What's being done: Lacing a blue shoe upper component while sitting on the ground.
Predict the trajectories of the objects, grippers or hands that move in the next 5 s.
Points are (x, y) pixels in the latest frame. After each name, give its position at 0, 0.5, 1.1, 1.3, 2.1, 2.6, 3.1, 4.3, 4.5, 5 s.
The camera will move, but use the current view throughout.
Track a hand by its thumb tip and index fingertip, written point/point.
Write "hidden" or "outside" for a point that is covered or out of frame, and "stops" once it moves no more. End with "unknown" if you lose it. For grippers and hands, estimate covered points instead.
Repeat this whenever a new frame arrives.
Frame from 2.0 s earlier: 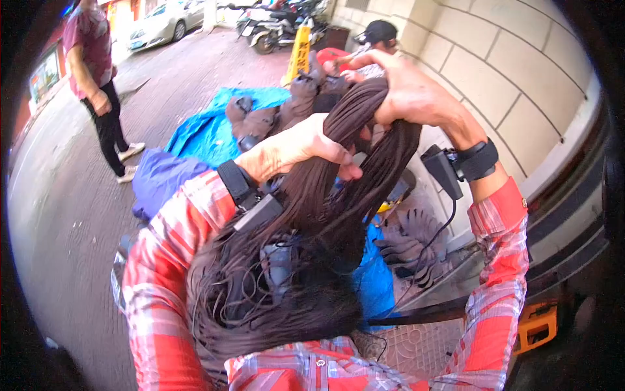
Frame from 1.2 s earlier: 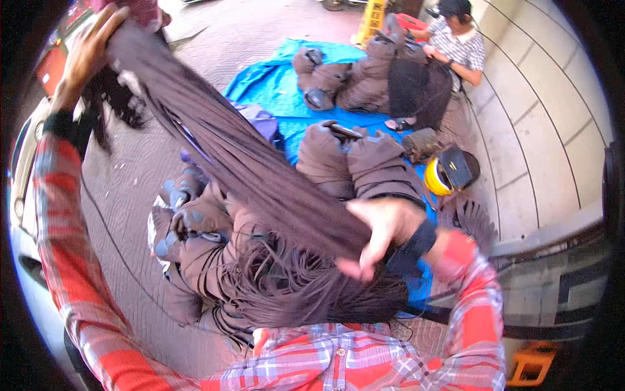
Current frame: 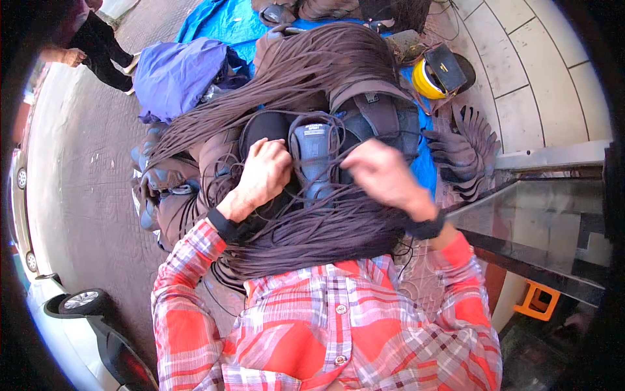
bundle of dark brown shoelaces: (312, 239) (315, 247) (363, 246) (350, 238) (341, 187) (389, 249) (544, 168) (492, 149) (477, 158) (478, 147)
left hand: (287, 172)/(283, 158) (306, 204)/(297, 186) (351, 280)/(355, 261) (328, 252)/(342, 252) (301, 191)/(328, 220) (313, 237)/(334, 210) (290, 308)/(359, 261) (461, 204)/(465, 175) (438, 217)/(441, 205) (404, 238)/(412, 224)
right hand: (357, 167)/(353, 155) (334, 252)/(345, 228) (382, 250)/(375, 217) (374, 222)/(361, 195) (366, 219)/(340, 214) (491, 221)/(483, 174) unknown

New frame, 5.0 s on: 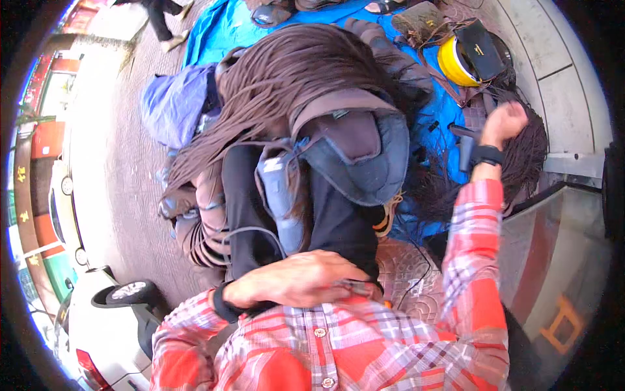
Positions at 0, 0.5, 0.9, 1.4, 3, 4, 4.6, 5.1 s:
bundle of dark brown shoelaces: (278, 73) (278, 73) (278, 73) (285, 107) (312, 280) (301, 263) (367, 287) (367, 287)
left hand: (344, 298)/(364, 281) (232, 242)/(237, 230) (224, 262)/(224, 259) (220, 125)/(216, 105) (198, 298)/(206, 288) (220, 289)/(222, 273) (188, 248)/(190, 237) outside
right hand: (516, 111)/(522, 110) (280, 251)/(285, 245) (254, 253)/(260, 245) (261, 139)/(228, 118) (365, 311)/(359, 286) (401, 300)/(408, 277) (386, 265)/(385, 241) (291, 246)/(289, 236)

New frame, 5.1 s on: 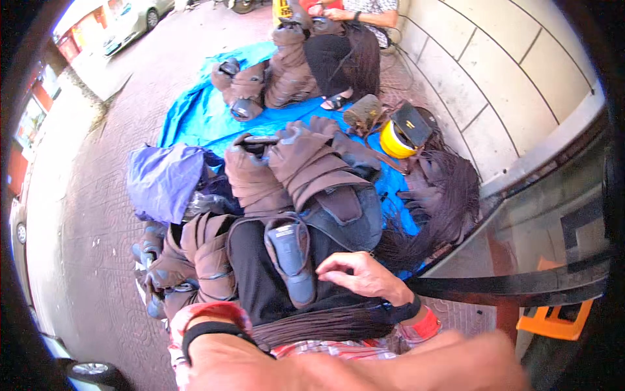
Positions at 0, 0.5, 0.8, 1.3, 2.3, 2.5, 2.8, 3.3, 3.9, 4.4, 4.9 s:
single dark brown shoelace: hidden hidden hidden hidden hidden hidden hidden (227, 234) (301, 229) (301, 261) (292, 270)
left hand: outside (152, 319)/(172, 289) (366, 229)/(370, 227) (353, 248)/(354, 246) (326, 257)/(328, 256) (301, 265)/(302, 266) (287, 265)/(284, 269) (253, 274)/(254, 268) (280, 255)/(277, 245) (284, 277)/(281, 274) (112, 285)/(109, 284)
right hand: (324, 279)/(318, 274) (330, 274)/(324, 268) (446, 325)/(445, 323) (573, 320)/(570, 334) (471, 353)/(472, 354) (390, 319)/(391, 319) (392, 281)/(392, 280) (321, 233)/(316, 231) (311, 235)/(311, 229) (310, 242)/(308, 243) (422, 169)/(405, 168)

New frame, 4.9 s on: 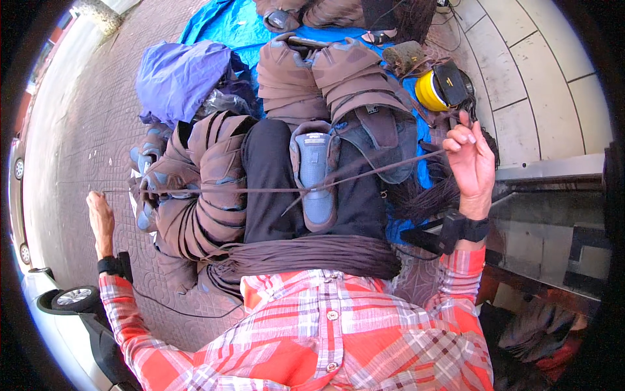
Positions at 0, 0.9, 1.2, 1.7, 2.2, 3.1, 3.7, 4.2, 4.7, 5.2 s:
single dark brown shoelace: (312, 189) (319, 194) (317, 190) (316, 192) (320, 193) stops
left hand: (103, 195)/(100, 194) (191, 150)/(193, 138) (290, 175)/(292, 169) (297, 193)/(294, 190) (300, 193)/(297, 193) (300, 194)/(300, 183) (299, 195)/(301, 185) (301, 188)/(299, 186) (304, 182)/(299, 181) (307, 153)/(311, 160)
right hand: (479, 122)/(463, 113) (481, 121)/(471, 114) (341, 178)/(337, 170) (339, 192)/(340, 189) (339, 194)/(341, 191) (339, 188)/(337, 178) (337, 191)/(337, 183) (326, 178)/(328, 174) (328, 180)/(332, 174) (328, 168)/(334, 166)

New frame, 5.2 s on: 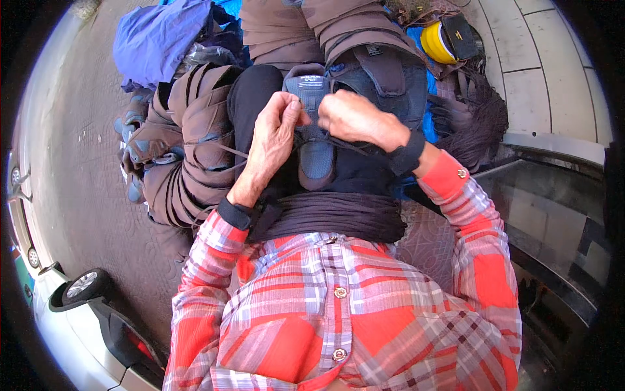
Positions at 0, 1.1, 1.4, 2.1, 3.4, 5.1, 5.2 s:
single dark brown shoelace: (317, 140) (318, 138) (320, 140) (311, 135) (325, 111) (321, 138) (321, 139)
left hand: (298, 99)/(304, 107) (295, 108)/(304, 103) (302, 111)/(303, 104) (309, 164)/(324, 150) (314, 184)/(328, 172) (321, 128)/(323, 129) (321, 128)/(322, 129)
right hand: (324, 116)/(331, 114) (311, 106)/(312, 101) (303, 113)/(305, 107) (313, 78)/(310, 84) (575, 92)/(565, 90) (338, 137)/(339, 135) (337, 138)/(339, 135)

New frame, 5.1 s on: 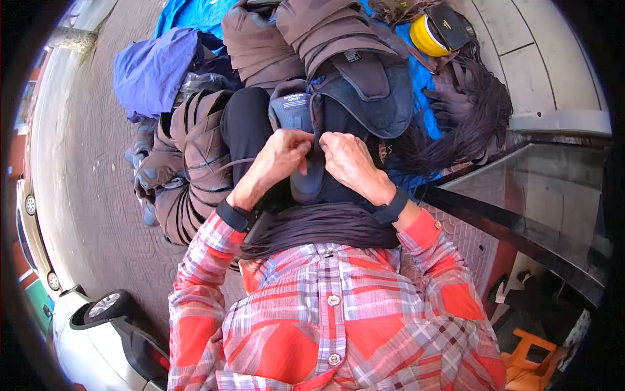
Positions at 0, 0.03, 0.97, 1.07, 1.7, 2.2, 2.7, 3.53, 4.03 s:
single dark brown shoelace: (311, 152) (311, 152) (298, 152) (298, 151) (291, 156) hidden hidden hidden (293, 154)
left hand: (308, 142)/(312, 143) (309, 142)/(312, 142) (270, 151)/(272, 154) (269, 151)/(273, 152) (178, 150)/(180, 149) (260, 6)/outside (241, 48)/(245, 35) (220, 133)/(216, 126) (276, 153)/(276, 149)
right hand: (327, 148)/(328, 146) (327, 149)/(328, 146) (328, 143)/(329, 133) (325, 144)/(331, 133) (338, 159)/(346, 150) (275, 152)/(270, 140) (242, 158)/(245, 150) (382, 209)/(373, 196) (299, 139)/(297, 135)

